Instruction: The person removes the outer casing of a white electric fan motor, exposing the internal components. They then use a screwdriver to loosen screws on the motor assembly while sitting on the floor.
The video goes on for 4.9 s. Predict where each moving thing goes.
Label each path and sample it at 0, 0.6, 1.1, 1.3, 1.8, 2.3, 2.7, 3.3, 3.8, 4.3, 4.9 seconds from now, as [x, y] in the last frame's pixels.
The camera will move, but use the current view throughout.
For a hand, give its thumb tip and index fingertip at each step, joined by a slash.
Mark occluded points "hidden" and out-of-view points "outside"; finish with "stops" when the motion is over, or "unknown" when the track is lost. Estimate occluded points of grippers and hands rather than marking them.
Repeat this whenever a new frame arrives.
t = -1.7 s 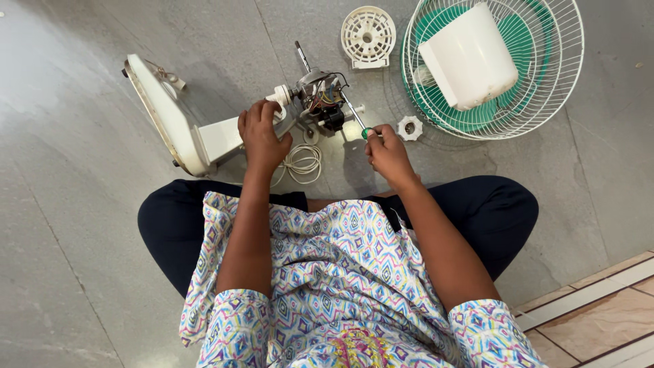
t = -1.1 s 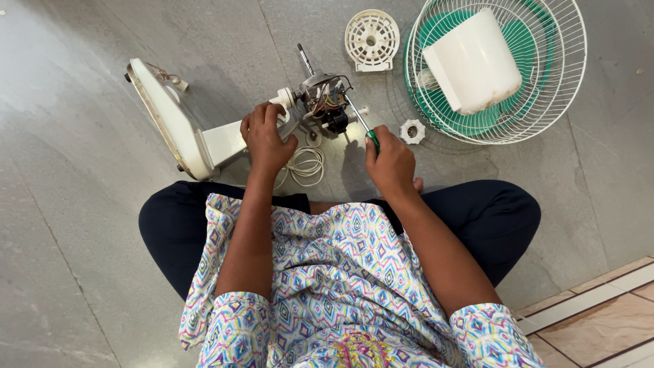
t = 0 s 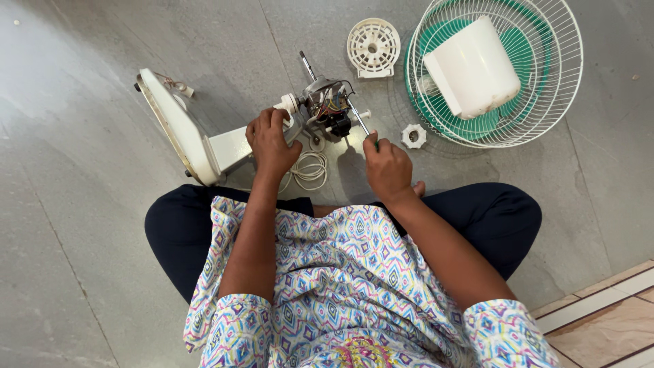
green-handled screwdriver: [370, 136] [372, 136] [373, 134] [369, 134] [372, 134] [394, 132] [386, 122] [396, 128] [428, 131] [396, 130] [382, 143]
left hand: [295, 142]/[287, 118] [296, 142]/[287, 117] [295, 144]/[288, 119] [295, 144]/[287, 120] [295, 144]/[289, 120] [303, 137]/[300, 116] [302, 140]/[301, 110] [311, 136]/[309, 104] [308, 133]/[301, 103] [313, 134]/[299, 113] [314, 132]/[291, 117]
right hand: [372, 150]/[371, 135] [369, 142]/[380, 140] [372, 137]/[379, 139] [369, 132]/[369, 140] [377, 128]/[370, 144] [396, 127]/[401, 147] [385, 120]/[395, 130] [393, 135]/[398, 124] [427, 138]/[429, 124] [402, 149]/[400, 123] [386, 155]/[387, 135]

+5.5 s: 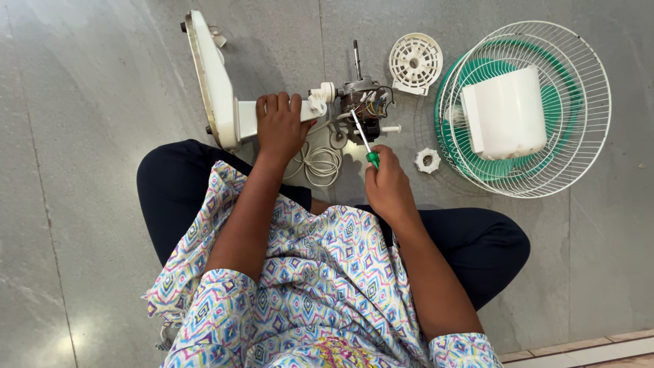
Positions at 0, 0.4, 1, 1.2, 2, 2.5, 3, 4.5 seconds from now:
right hand: [370, 165]/[375, 150] [373, 165]/[376, 149] [366, 163]/[367, 154] [367, 164]/[367, 156] [355, 161]/[351, 172] [354, 160]/[358, 170] [361, 164]/[374, 164] [366, 157]/[379, 150]

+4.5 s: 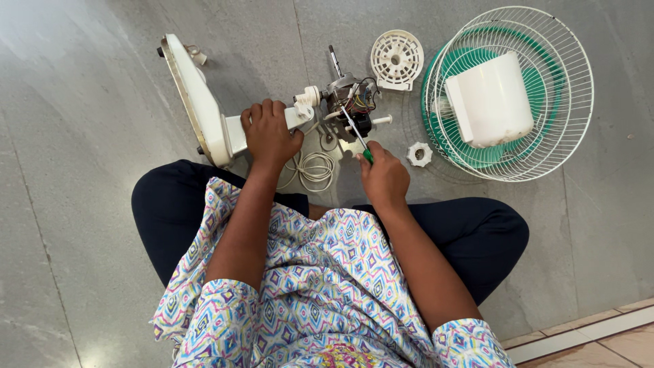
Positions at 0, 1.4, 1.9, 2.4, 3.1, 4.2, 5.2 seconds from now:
green-handled screwdriver: [365, 149] [353, 151] [352, 153] [354, 153] [347, 160] [358, 153] [356, 148]
left hand: [295, 131]/[283, 112] [328, 142]/[319, 127] [351, 152]/[349, 153] [355, 151]/[353, 156] [345, 147]/[345, 153] [357, 143]/[359, 154] [353, 143]/[354, 149]
right hand: [358, 157]/[370, 148] [351, 152]/[351, 158] [343, 161]/[358, 155] [339, 172]/[358, 161] [354, 158]/[341, 165] [354, 161]/[364, 171] [354, 167]/[364, 146]

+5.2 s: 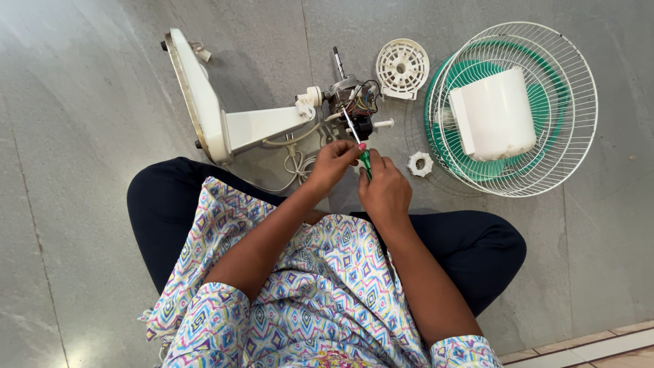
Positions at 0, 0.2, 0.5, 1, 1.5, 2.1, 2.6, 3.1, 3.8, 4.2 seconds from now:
right hand: [362, 171]/[372, 150] [361, 162]/[364, 154] [361, 167]/[365, 151] [363, 160]/[362, 150] [357, 177]/[360, 158] [360, 178]/[367, 169] [352, 181]/[368, 173] [357, 178]/[368, 175] [363, 171]/[369, 170] [356, 180]/[374, 168]

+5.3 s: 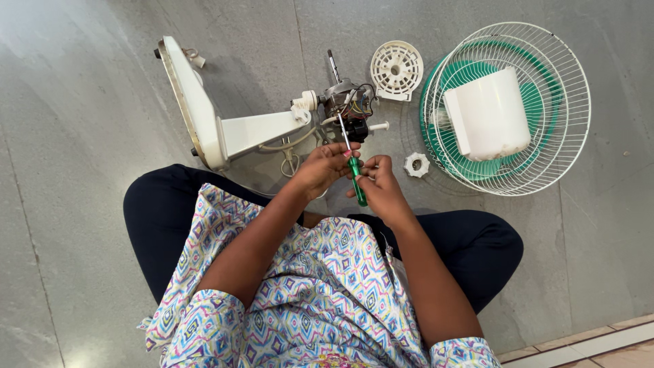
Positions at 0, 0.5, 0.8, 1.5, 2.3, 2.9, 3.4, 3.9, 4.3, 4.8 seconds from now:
right hand: [357, 176]/[367, 164] [361, 181]/[371, 161] [358, 179]/[368, 163] [364, 176]/[376, 159] [344, 185]/[362, 162] [361, 178]/[365, 160] [346, 186]/[357, 163] [356, 183]/[368, 158] [351, 187]/[368, 156] [362, 187]/[372, 152]

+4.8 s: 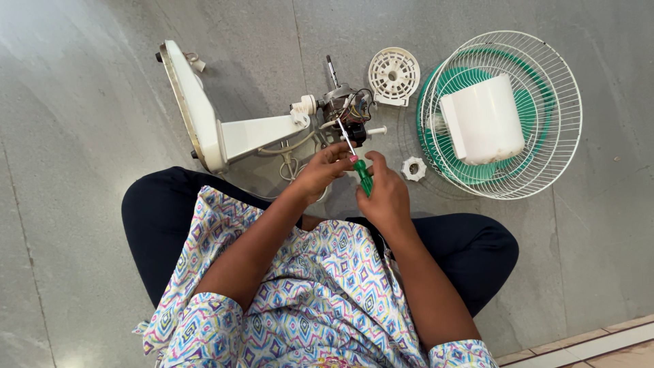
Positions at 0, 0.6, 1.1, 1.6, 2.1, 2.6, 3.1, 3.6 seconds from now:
green-handled screwdriver: [358, 162] [353, 161] [354, 163] [350, 161] [349, 163] [348, 164] [349, 162] [340, 166]
right hand: [358, 188]/[368, 154] [358, 174]/[367, 157] [354, 183]/[361, 163] [355, 176]/[359, 167] [344, 185]/[358, 169] [355, 170]/[348, 173] [342, 177]/[355, 166] [333, 184]/[335, 177]

